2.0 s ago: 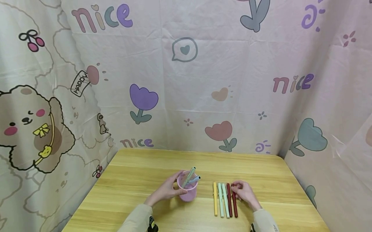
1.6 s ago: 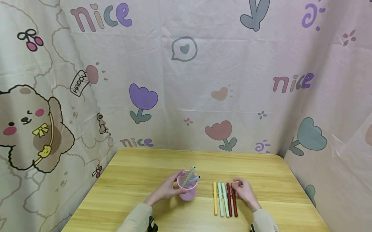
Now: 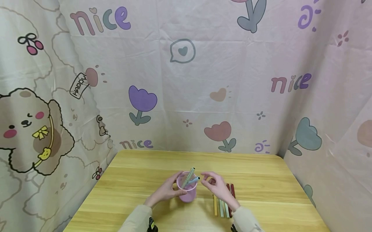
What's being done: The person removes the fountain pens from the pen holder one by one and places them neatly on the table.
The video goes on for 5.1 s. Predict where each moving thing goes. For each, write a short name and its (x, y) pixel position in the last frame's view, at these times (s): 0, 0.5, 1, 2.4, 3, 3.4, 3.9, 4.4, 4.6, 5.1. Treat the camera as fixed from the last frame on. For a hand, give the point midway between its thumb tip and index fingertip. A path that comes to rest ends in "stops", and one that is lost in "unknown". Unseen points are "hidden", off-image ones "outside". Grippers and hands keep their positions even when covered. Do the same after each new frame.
light blue fountain pen: (192, 182) (192, 182) (192, 182) (194, 182) (198, 178) (202, 173) (206, 169) (217, 170) (220, 170) (224, 171)
right hand: (198, 180) (193, 180) (192, 182) (196, 178) (203, 173) (208, 169) (214, 166) (225, 165) (228, 165) (233, 169)

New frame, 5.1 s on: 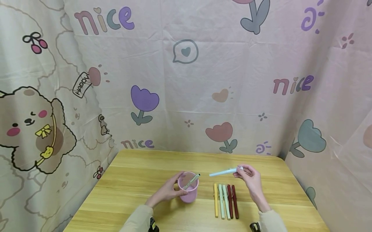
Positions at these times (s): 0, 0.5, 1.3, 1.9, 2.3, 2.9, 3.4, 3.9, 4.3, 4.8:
light blue fountain pen: (226, 172) (238, 183) (248, 192) (246, 197) (246, 198) (245, 200) (244, 201) stops
right hand: (235, 170) (242, 172) (244, 177) (243, 183) (242, 185) (241, 188) (239, 189) (236, 190) stops

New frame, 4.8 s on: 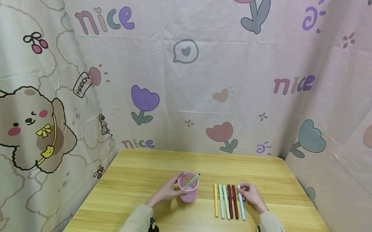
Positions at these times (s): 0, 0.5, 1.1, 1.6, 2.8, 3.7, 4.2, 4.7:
right hand: (236, 192) (236, 191) (236, 191) (235, 191) (236, 187) (203, 177) (192, 177) (192, 181)

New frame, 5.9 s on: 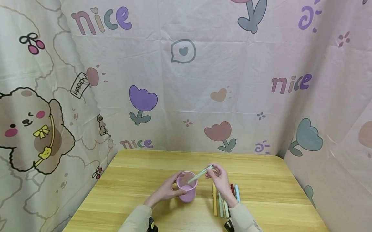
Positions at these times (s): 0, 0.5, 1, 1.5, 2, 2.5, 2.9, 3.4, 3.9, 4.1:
pale green fountain pen: (200, 175) (207, 171) (219, 171) (233, 179) (242, 186) (245, 191) (246, 194) (246, 196) (245, 198) (245, 199)
right hand: (204, 170) (211, 167) (225, 167) (237, 171) (243, 177) (244, 182) (245, 184) (244, 185) (242, 187) (241, 189)

